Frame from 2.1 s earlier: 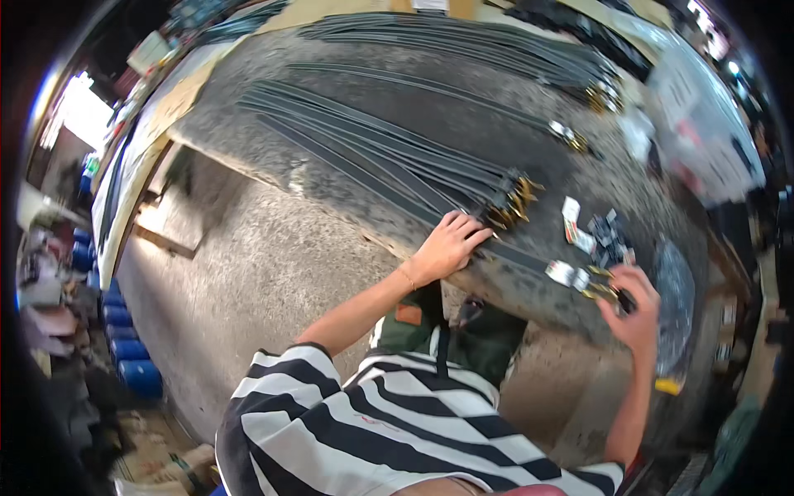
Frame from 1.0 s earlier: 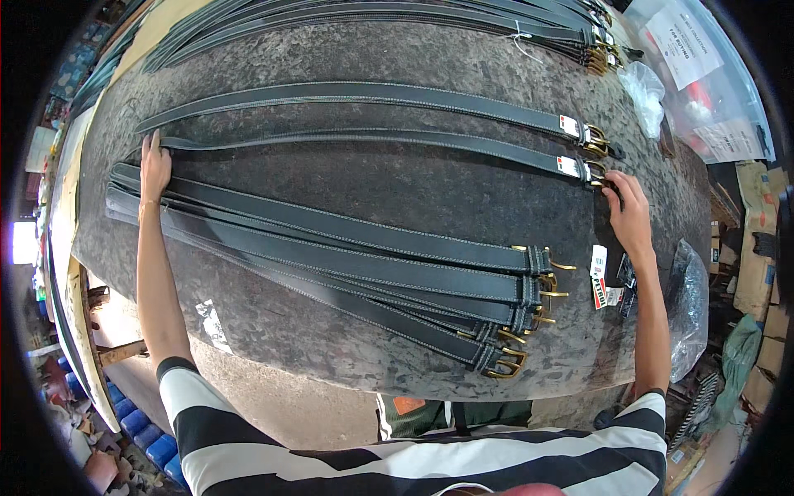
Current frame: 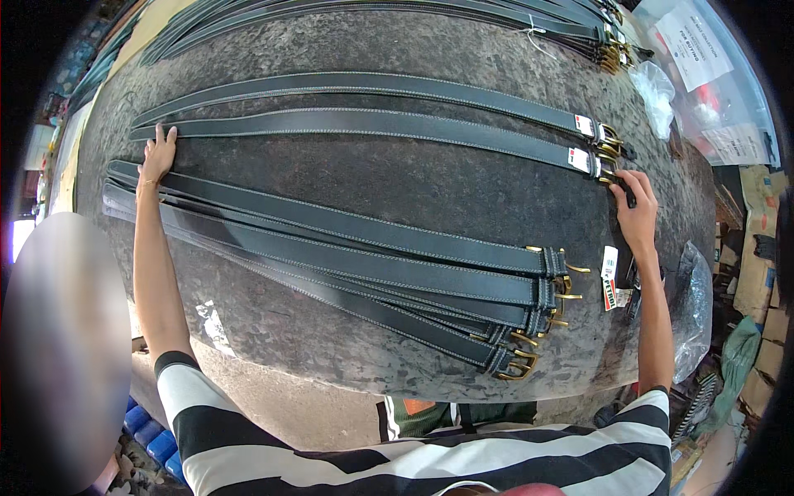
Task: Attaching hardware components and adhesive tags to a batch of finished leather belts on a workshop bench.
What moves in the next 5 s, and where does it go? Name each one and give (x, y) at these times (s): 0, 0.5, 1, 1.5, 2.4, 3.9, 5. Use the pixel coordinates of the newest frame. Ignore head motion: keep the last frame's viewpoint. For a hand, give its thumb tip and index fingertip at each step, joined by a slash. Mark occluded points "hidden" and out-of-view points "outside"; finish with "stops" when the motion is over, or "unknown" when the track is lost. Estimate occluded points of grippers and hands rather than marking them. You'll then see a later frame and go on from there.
dark leather belt with brass buckle: (382, 123) (359, 103) (350, 102) (372, 102) stops
dark leather belt with brass buckle: hidden hidden hidden hidden (391, 322) (404, 367) (408, 355)
white and red paper tag: (609, 277) (609, 277) (609, 277) (609, 277) (579, 249) hidden hidden
left hand: (174, 130)/(157, 125) (177, 114)/(157, 119) (185, 113)/(169, 120) (255, 139)/(249, 127) (352, 288)/(323, 284) (576, 381)/(578, 374) (530, 349)/(532, 347)
right hand: (614, 186)/(619, 174) (620, 180)/(625, 169) (620, 179)/(620, 172) (630, 190)/(632, 181) (584, 345)/(587, 335) (589, 371)/(591, 363) (578, 372)/(586, 364)

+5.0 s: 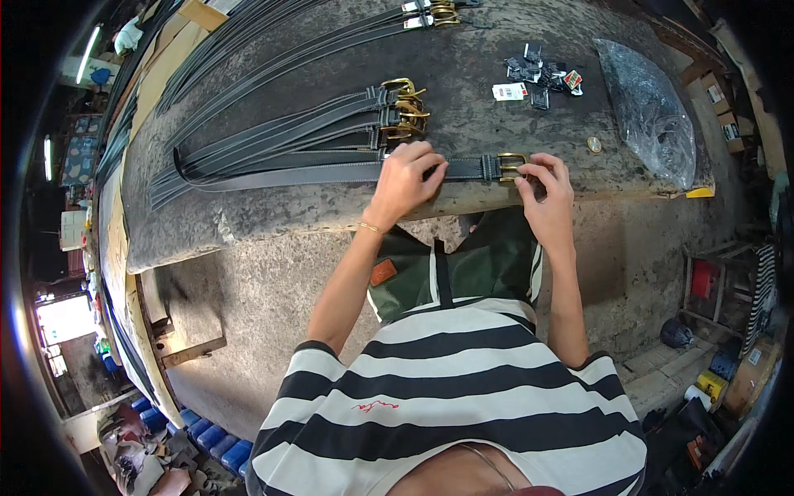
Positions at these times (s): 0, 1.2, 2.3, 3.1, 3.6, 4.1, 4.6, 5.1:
white and red paper tag: hidden (450, 155) (475, 164) (478, 158) (479, 163) (476, 177) (478, 177) (478, 163)
left hand: (442, 166)/(440, 162) (499, 183)/(510, 168) (466, 170)/(474, 156) (475, 166)/(482, 155) (476, 155)/(478, 152) (478, 165)/(480, 159) (480, 162)/(480, 156) (480, 176)/(481, 152)
right hand: (519, 182)/(523, 172) (516, 188)/(528, 165) (517, 167)/(516, 170) (497, 166)/(497, 161) (498, 167)/(499, 161) (492, 167)/(493, 163) (494, 163)/(494, 161) (496, 166)/(499, 151)

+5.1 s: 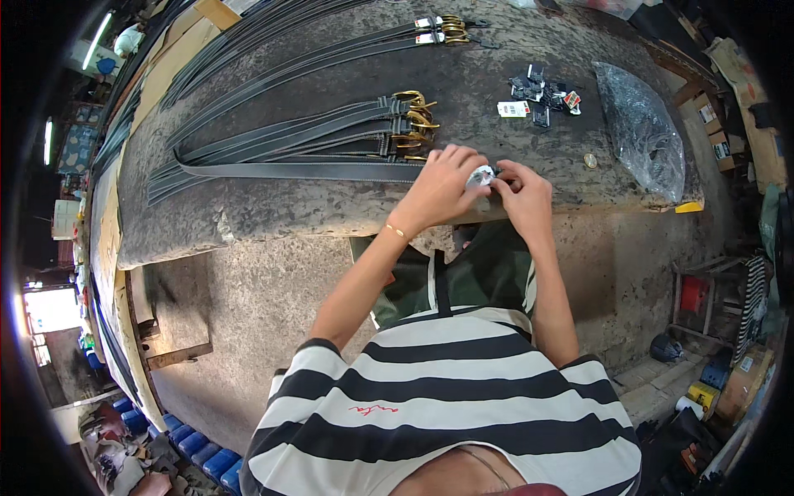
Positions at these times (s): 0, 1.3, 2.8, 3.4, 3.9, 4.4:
dark leather belt with brass buckle: (320, 171) (339, 170) (345, 169) (345, 169) (338, 168) (330, 168)
black plastic belt hanger: hidden (653, 161) (589, 217) (575, 218) (559, 207) (553, 207)
left hand: (483, 189)/(484, 166) (474, 185)/(473, 177) (542, 227)/(548, 221) (526, 220)/(533, 213) (523, 198)/(518, 178) (518, 200)/(513, 169)
right hand: (497, 180)/(500, 166) (650, 163)/(659, 161) (607, 220)/(594, 196) (577, 221)/(579, 208) (567, 206)/(579, 204) (559, 207)/(575, 203)

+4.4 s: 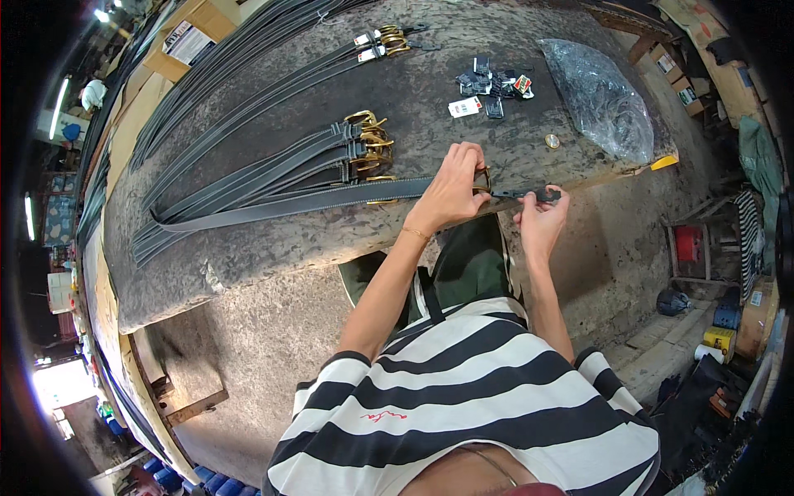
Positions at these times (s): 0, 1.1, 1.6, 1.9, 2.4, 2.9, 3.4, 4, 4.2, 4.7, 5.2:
dark leather belt with brass buckle: (298, 203) (298, 203) (305, 203) (307, 204) (307, 204) (296, 207) (302, 205) (278, 181) (254, 138) (283, 120) (248, 125)
white and red paper tag: hidden hidden hidden hidden hidden (460, 177) (459, 176) (470, 77) (390, 44) (375, 52) (372, 54)
black plastic belt hanger: (524, 195) (512, 175) (515, 164) (518, 165) (525, 163) (500, 181) (516, 138) (533, 81) (456, 43) hidden hidden
left hand: (488, 195)/(476, 167) (488, 177)/(473, 170) (491, 177)/(477, 173) (496, 182)/(480, 176) (497, 182)/(486, 170) (451, 187)/(448, 169) (450, 194)/(445, 165) (185, 251)/(179, 239) (133, 254)/(125, 242) (163, 212)/(158, 210) (168, 184)/(158, 190)
right hand: (530, 193)/(546, 186) (491, 178)/(532, 149) (510, 160)/(515, 151) (509, 164)/(513, 155) (511, 159)/(518, 149) (495, 186)/(497, 167) (487, 188)/(481, 165) (532, 89)/(517, 69) (452, 54)/(438, 39) (419, 52)/(408, 42) (424, 49)/(410, 41)

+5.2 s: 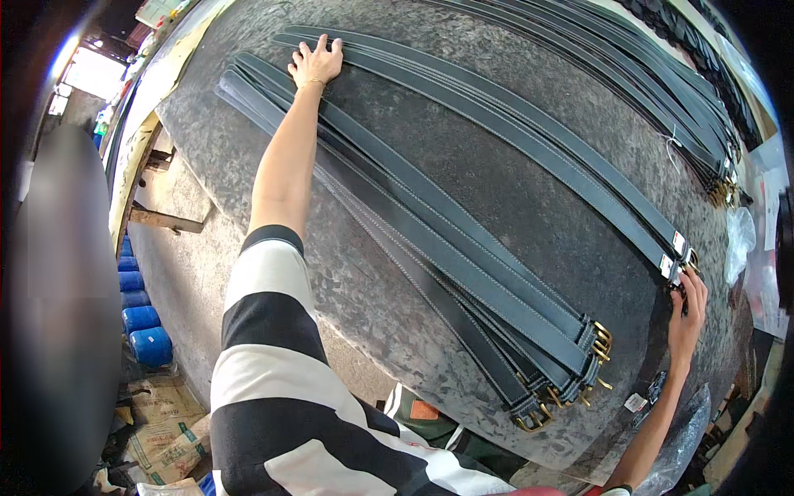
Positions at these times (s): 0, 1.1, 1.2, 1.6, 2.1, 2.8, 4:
dark leather belt with brass buckle: (511, 129) (524, 139) (523, 137) (533, 145) (519, 122) stops
dark leather belt with brass buckle: hidden (446, 254) (446, 254) (446, 254) (444, 231) (437, 290) (430, 279)
left hand: (340, 41)/(323, 32) (544, 170)/(574, 120) (545, 168)/(573, 121) (552, 167)/(575, 133) (553, 355)/(582, 337) (540, 429)/(563, 415) (622, 388)/(626, 377)
right hand: (679, 293)/(683, 274) (697, 246)/(692, 238) (691, 250)/(687, 242) (695, 258)/(700, 240) (574, 390)/(602, 375) (616, 407)/(619, 401) (611, 406)/(615, 403)

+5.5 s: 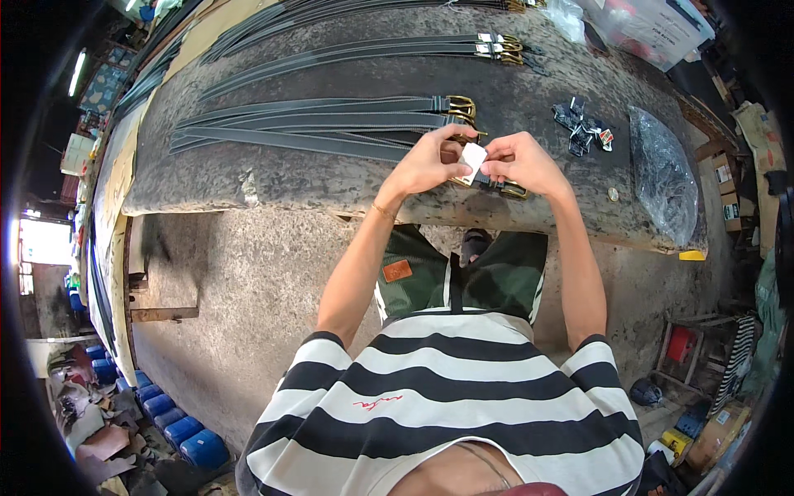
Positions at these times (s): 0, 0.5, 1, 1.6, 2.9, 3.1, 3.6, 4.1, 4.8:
dark leather belt with brass buckle: (329, 145) (329, 143) (331, 143) (337, 146) (348, 148) stops
white and red paper tag: (470, 162) (423, 141) (421, 152) (430, 153) (465, 154) (467, 154) (478, 165) (488, 176) (487, 179)
left hand: (470, 178)/(476, 140) (416, 139)/(436, 132) (470, 175)/(474, 164) (481, 184)/(482, 178) (502, 196)/(504, 188) (504, 194)/(509, 181) (476, 179)/(486, 169) (479, 182)/(479, 175) (479, 178)/(480, 173)
right hand: (487, 171)/(484, 168) (485, 163)/(481, 158) (511, 174)/(502, 167) (506, 173)/(504, 167) (510, 197)/(505, 198) (511, 205)/(511, 207) (520, 195)/(520, 193) (501, 176)/(501, 168) (497, 181)/(499, 166)

